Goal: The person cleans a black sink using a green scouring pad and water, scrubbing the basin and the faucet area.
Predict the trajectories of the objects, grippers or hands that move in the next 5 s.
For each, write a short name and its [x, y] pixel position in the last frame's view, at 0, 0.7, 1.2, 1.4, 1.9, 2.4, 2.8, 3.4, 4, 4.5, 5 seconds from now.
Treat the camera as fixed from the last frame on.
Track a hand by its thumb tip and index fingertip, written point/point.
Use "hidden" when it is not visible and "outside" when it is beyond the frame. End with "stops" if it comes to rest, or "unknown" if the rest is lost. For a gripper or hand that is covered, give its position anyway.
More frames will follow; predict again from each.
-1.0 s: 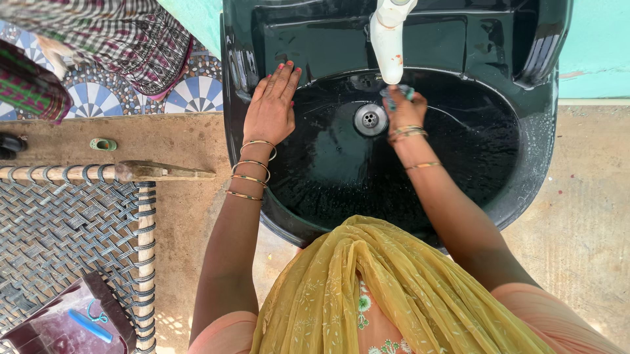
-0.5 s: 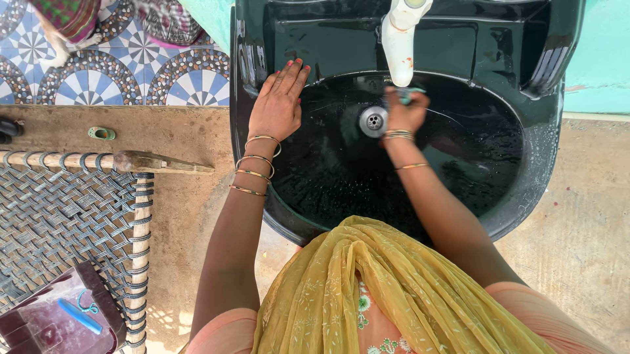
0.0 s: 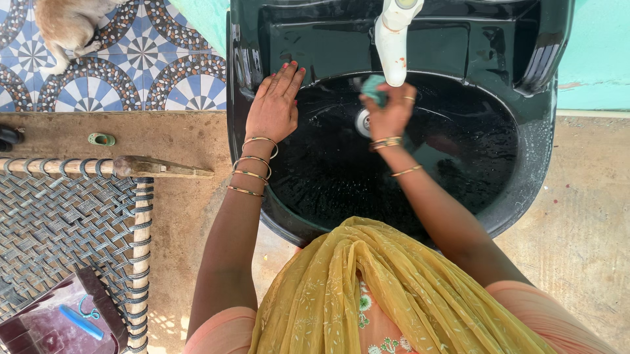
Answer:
green scouring pad: [374, 89] [440, 83] [411, 77] [442, 80] [407, 89] [355, 90] [406, 87] [390, 92] [324, 79] [313, 75] [334, 53]
right hand: [360, 97]/[379, 88] [419, 89]/[439, 86] [396, 89]/[413, 82] [424, 80]/[444, 83] [398, 90]/[417, 90] [346, 94]/[362, 90] [385, 83]/[409, 81] [378, 87]/[401, 89] [316, 94]/[317, 71] [312, 87]/[313, 63] [326, 66]/[333, 53]

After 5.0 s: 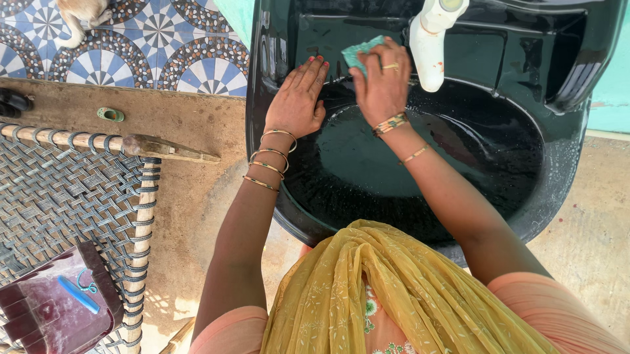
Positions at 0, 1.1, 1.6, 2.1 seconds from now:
green scouring pad: [361, 54] [323, 43] [305, 61] [381, 68]
left hand: [318, 104]/[323, 60] [304, 76]/[274, 37] [282, 62]/[258, 32] [313, 74]/[254, 34]
right hand: [351, 66]/[360, 54] [322, 61]/[321, 41] [304, 78]/[299, 66] [379, 87]/[378, 68]

